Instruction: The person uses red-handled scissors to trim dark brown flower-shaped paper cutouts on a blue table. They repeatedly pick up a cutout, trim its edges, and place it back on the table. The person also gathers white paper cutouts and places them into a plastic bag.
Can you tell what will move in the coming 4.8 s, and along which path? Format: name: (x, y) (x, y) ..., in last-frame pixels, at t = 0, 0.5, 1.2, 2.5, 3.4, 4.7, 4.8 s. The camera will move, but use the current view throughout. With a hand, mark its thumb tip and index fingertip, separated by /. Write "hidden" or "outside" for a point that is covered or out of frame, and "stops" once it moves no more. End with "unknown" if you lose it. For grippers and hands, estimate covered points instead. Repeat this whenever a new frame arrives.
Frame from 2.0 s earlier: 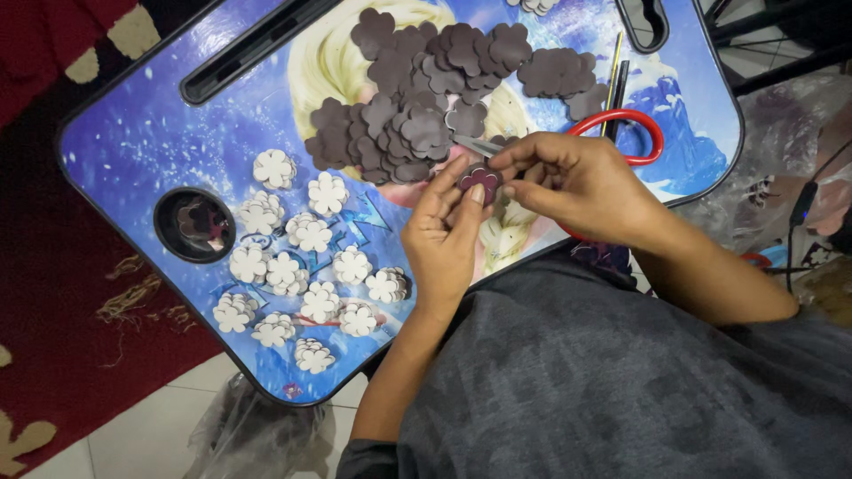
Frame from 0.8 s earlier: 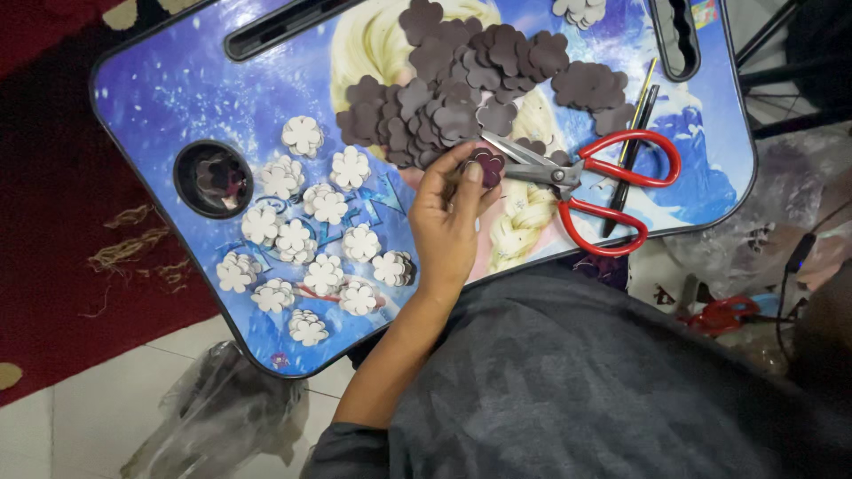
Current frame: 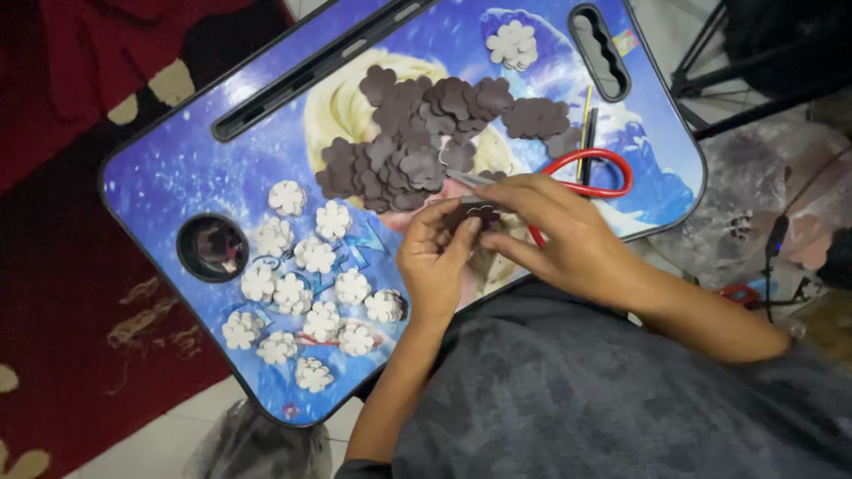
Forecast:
red-handled scissors: (549, 178) (549, 178) (553, 195) (630, 245) (626, 254) (608, 259) (610, 258)
maroon flower template: (479, 209) (516, 100) (528, 72) stops
dark brown flower cutout: (466, 221) (466, 219) (447, 210) (561, 208) (559, 215) (541, 216) (541, 216)
left hand: (471, 223)/(457, 202) (461, 217)/(457, 197) (448, 216)/(441, 202) (560, 220)/(540, 199) (559, 225)/(539, 206) (539, 225)/(525, 204) (541, 227)/(527, 205)
right hand: (490, 243)/(482, 191) (532, 89)/(528, 74) (571, 236)/(583, 183) (619, 313)/(577, 258) (625, 316)/(574, 272) (617, 321)/(581, 288) (620, 320)/(576, 284)

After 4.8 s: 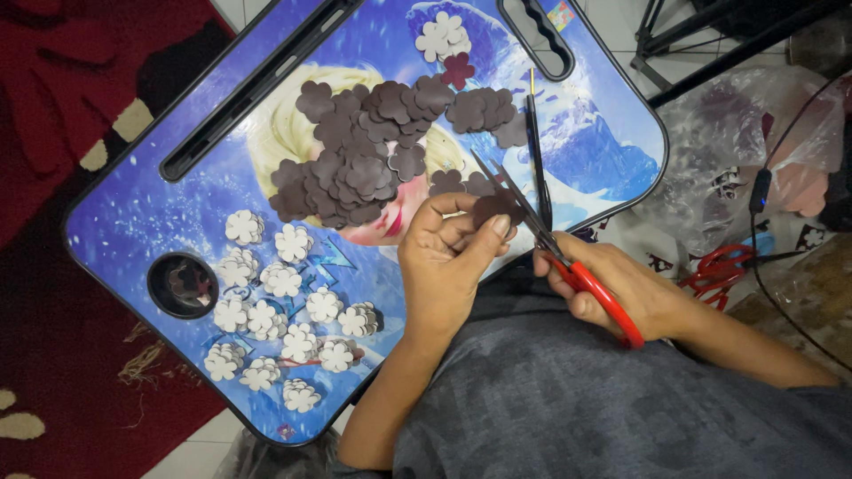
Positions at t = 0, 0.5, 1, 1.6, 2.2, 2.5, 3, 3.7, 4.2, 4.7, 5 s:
dark brown flower cutout: (497, 212) (500, 216) (497, 219) (493, 224) (495, 225) (496, 227) (502, 230) (515, 231) (516, 236) stops
left hand: (496, 223)/(481, 202) (500, 230)/(480, 197) (494, 233)/(480, 200) (490, 237)/(477, 206) (484, 231)/(476, 210) (486, 232)/(477, 214) (493, 233)/(481, 221) (504, 234)/(498, 218) (507, 240)/(496, 221) (506, 244)/(499, 227) (509, 244)/(501, 227)
right hand: (580, 309)/(546, 274) (582, 312)/(552, 279) (577, 316)/(566, 285) (573, 324)/(577, 289) (574, 321)/(562, 285) (576, 319)/(542, 276) (576, 315)/(547, 278) (594, 302)/(528, 272) (590, 318)/(532, 255) stops

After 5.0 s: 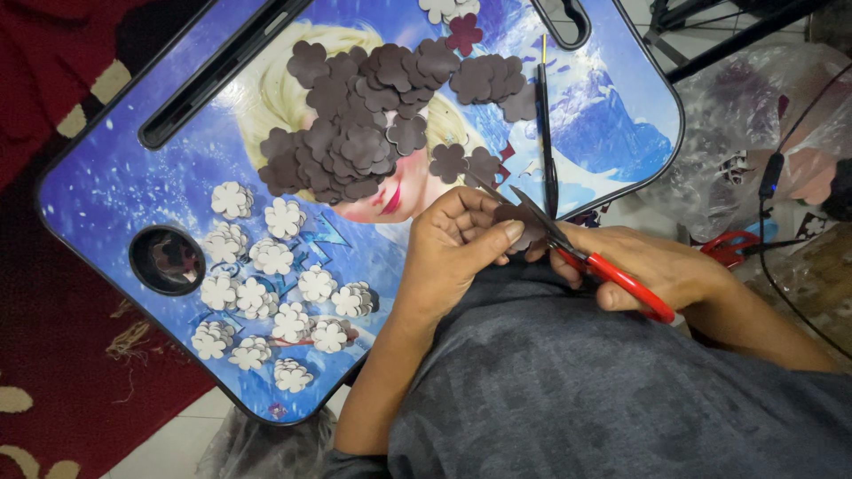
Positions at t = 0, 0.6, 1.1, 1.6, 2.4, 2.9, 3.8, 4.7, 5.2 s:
red-handled scissors: (563, 246) (561, 239) (564, 237) (569, 227) (561, 240) stops
left hand: (510, 228)/(502, 210) (521, 227)/(513, 215) (529, 225)/(520, 214) (523, 219)/(514, 205) (502, 212)/(507, 202) (513, 221)/(515, 214) (515, 219)/(517, 214) (517, 215)/(513, 188) (509, 214)/(498, 188)
right hand: (595, 304)/(532, 242) (594, 291)/(523, 238) (594, 291)/(535, 245) (599, 280)/(552, 255) (584, 297)/(546, 256) (577, 304)/(547, 248) (582, 306)/(552, 249) (586, 293)/(559, 259) (586, 299)/(572, 268)

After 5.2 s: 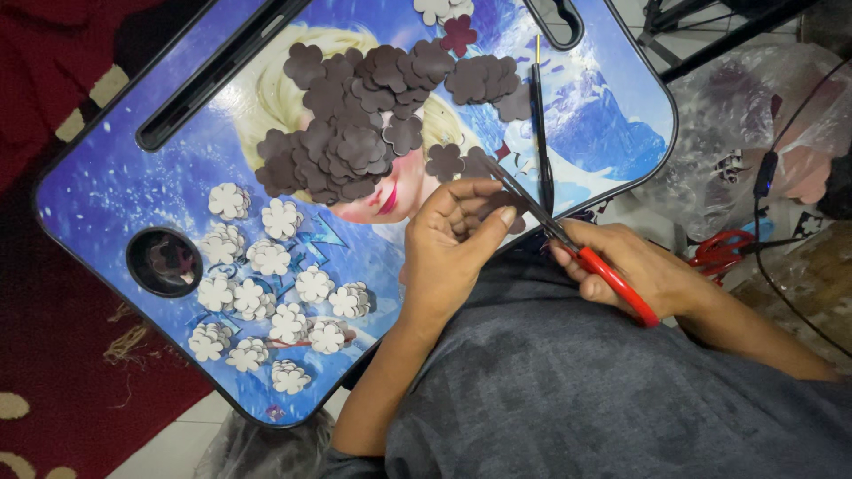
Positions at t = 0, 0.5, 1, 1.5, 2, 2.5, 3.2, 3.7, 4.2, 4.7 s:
red-handled scissors: (559, 234) (561, 237) (561, 238) (562, 239) (562, 243) (561, 244) (567, 203) stops
dark brown flower cutout: (505, 213) (509, 218) (507, 218) (505, 217) (501, 217) (504, 217) (427, 167) (440, 172) stops
left hand: (506, 213)/(495, 187) (514, 220)/(487, 179) (512, 220)/(487, 180) (507, 221)/(483, 183) (502, 221)/(476, 186) (503, 222)/(485, 193) (416, 181)/(410, 173) (421, 183)/(410, 163) (419, 185)/(403, 153) (436, 190)/(404, 153)
right hand: (584, 297)/(571, 267) (583, 298)/(545, 250) (592, 301)/(561, 265) (591, 303)/(571, 271) (588, 306)/(583, 277) (593, 301)/(549, 263) (603, 233)/(561, 247) (605, 228)/(569, 249) (603, 233)/(568, 250) (599, 235)/(566, 250)

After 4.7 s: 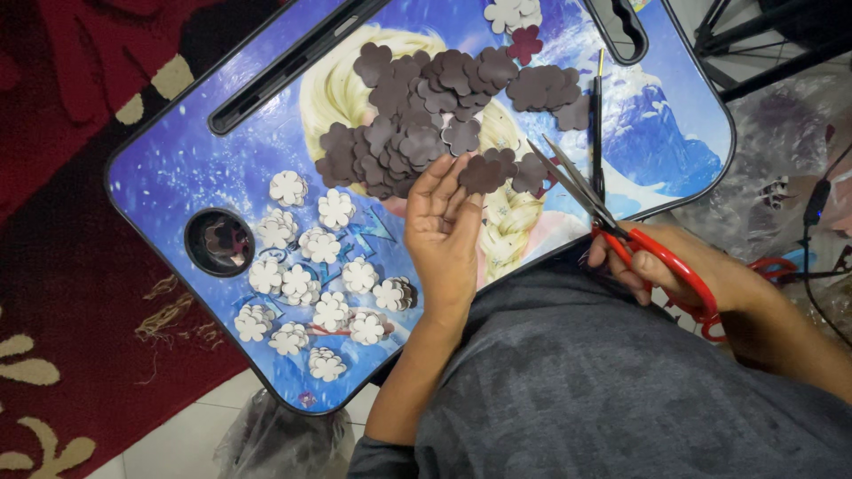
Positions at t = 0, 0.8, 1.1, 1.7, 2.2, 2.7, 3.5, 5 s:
red-handled scissors: (608, 222) (696, 109) (657, 82) (636, 91) (618, 93) (600, 104) stops
dark brown flower cutout: (482, 174) (455, 173) (455, 173) (455, 173) (455, 173) hidden hidden hidden
bunch of dark brown flower cutouts: (418, 142) (418, 142) (418, 142) (418, 142) (418, 142) (390, 152) (461, 180) (451, 159)
left hand: (477, 197)/(450, 159) (482, 241)/(478, 217) (501, 254)/(505, 235) (499, 248)/(501, 230) (499, 247)/(500, 228) (495, 249)/(494, 228) (463, 208)/(445, 189) (457, 207)/(410, 168)
right hand: (638, 254)/(597, 266) (670, 163)/(732, 129) (640, 141)/(706, 95) (628, 146)/(684, 102) (611, 135)/(651, 92) (412, 173)/(384, 134) (477, 172)/(461, 154) (613, 105)/(626, 14)

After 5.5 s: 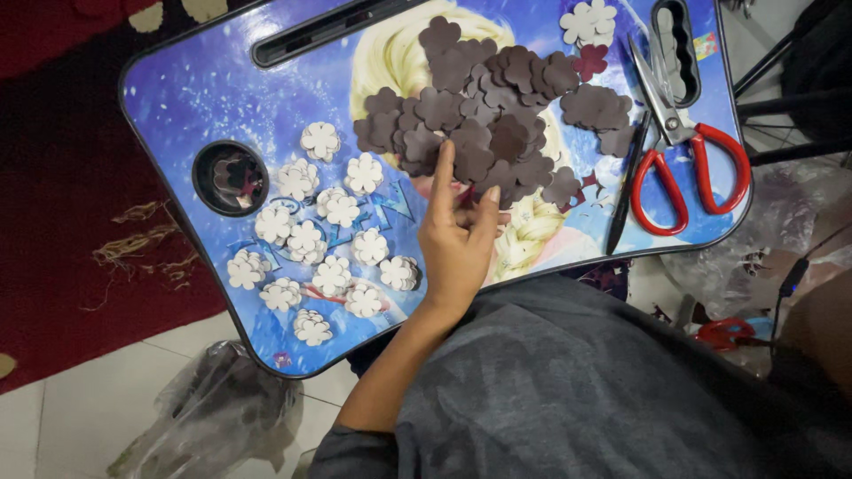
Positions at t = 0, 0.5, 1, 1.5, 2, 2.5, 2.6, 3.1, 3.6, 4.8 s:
bunch of dark brown flower cutouts: (499, 153) (501, 148) (504, 141) (493, 127) stops
cluster of white flower cutouts: (588, 24) (588, 24) (588, 24) (588, 24) (588, 24) (588, 28) (586, 19) outside stops
small pile of dark brown flower cutouts: (596, 109) (596, 109) (596, 109) (596, 109) (596, 109) (596, 109) (596, 109) (588, 103) (539, 143) (503, 115)
left hand: (495, 196)/(448, 145) (520, 213)/(507, 176) (513, 215)/(505, 186) (518, 215)/(497, 162) (523, 218)/(513, 175) (520, 217)/(515, 179) (524, 218)/(521, 183) (528, 219)/(527, 188) (499, 259)/(507, 239) (510, 258)/(517, 237)

